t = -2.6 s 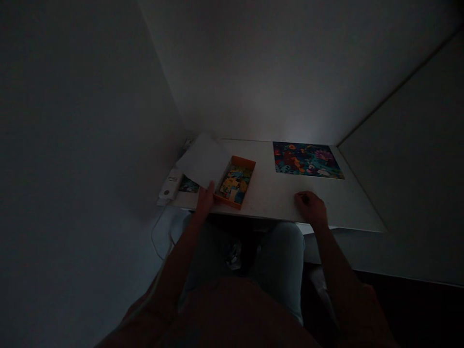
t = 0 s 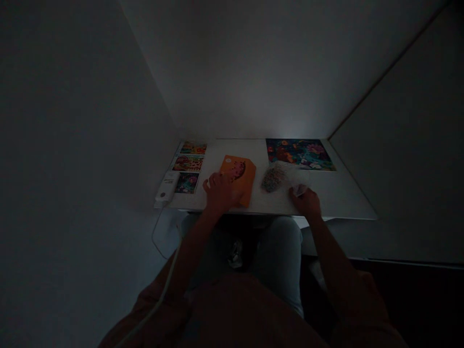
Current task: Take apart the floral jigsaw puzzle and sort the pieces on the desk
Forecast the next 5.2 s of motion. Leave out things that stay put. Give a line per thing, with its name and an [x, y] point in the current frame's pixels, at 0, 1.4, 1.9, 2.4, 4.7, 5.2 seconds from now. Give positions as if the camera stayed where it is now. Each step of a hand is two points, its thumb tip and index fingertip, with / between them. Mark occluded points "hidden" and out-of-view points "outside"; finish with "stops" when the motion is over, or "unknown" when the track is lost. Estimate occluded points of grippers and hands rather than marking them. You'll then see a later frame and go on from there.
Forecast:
orange puzzle box: [236, 180] [188, 152] stops
pile of colourful loose puzzle pieces: hidden [275, 181] [271, 179] [268, 175] hidden [225, 157]
left hand: [240, 190]/[228, 175] [194, 159]/[179, 149] [242, 170]/[239, 167] [262, 171]/[261, 174] unknown

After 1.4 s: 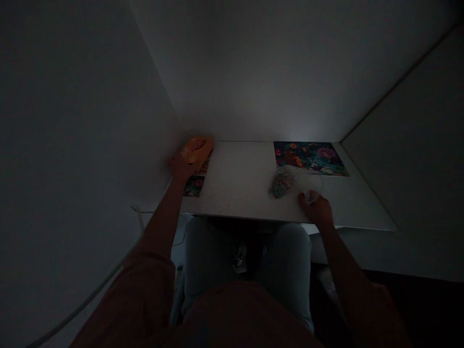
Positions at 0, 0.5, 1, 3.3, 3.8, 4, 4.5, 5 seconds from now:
clear plastic bag: [290, 183] [288, 181] [287, 180] hidden hidden hidden [241, 187] [244, 184]
pile of colourful loose puzzle pieces: [282, 184] [278, 182] [275, 178] hidden [231, 159] stops
left hand: [200, 162]/[186, 151] [249, 174]/[246, 170] [270, 174]/[269, 177] unknown
right hand: [300, 196]/[300, 200] [299, 196]/[300, 195] [298, 195]/[298, 196] [299, 195]/[298, 196] [299, 195]/[298, 195] [299, 195]/[298, 194] [299, 195]/[298, 195] [286, 182]/[288, 172]

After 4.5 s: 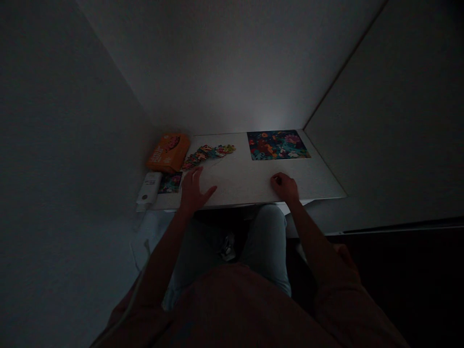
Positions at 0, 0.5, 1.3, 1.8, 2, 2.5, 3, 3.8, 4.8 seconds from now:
dark floral jigsaw puzzle: [277, 145] [275, 144] [275, 160] [273, 159] stops
orange-patterned puzzle chunk: hidden hidden hidden hidden hidden [268, 164] [276, 158] [220, 170] hidden
right hand: [272, 179]/[271, 180] [260, 170]/[262, 160] [259, 183]/[266, 178] [266, 178]/[262, 165] [267, 170]/[271, 168] [265, 167]/[271, 168] [275, 156]/[278, 161] [228, 164]/[223, 162] [217, 164]/[216, 161]

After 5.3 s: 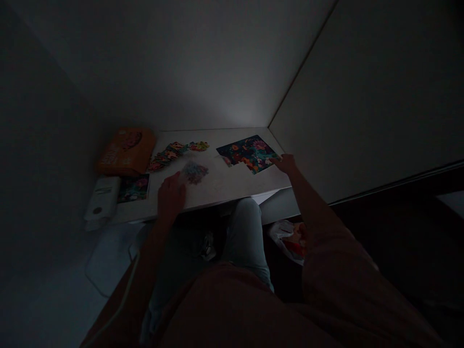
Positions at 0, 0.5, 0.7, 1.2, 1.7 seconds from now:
clear plastic bag: [194, 173] [194, 172] [194, 173] [193, 172] [203, 161]
dark floral puzzle corner chunk: hidden [272, 159] [271, 157] [268, 155] [244, 159]
left hand: [183, 185]/[180, 173] [181, 185]/[175, 174] [182, 185]/[174, 174] [181, 186]/[175, 174] [210, 168]/[201, 161]

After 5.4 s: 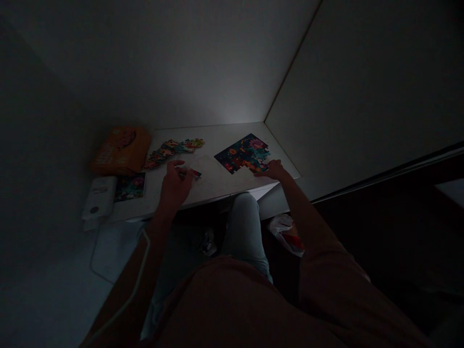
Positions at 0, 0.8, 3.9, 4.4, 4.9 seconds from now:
clear plastic bag: [196, 173] [195, 173] [185, 176] stops
dark floral jigsaw puzzle: [243, 154] [243, 155] [231, 155] stops
left hand: [192, 170]/[183, 164] [191, 171]/[182, 165] [174, 184]/[161, 177] stops

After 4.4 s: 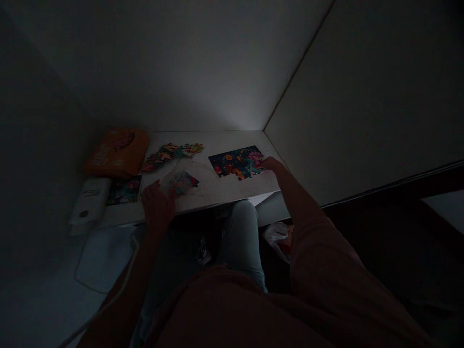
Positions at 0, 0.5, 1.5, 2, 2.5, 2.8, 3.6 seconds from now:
pink floral puzzle chunk: hidden [257, 162] hidden hidden [235, 168] [205, 163] hidden

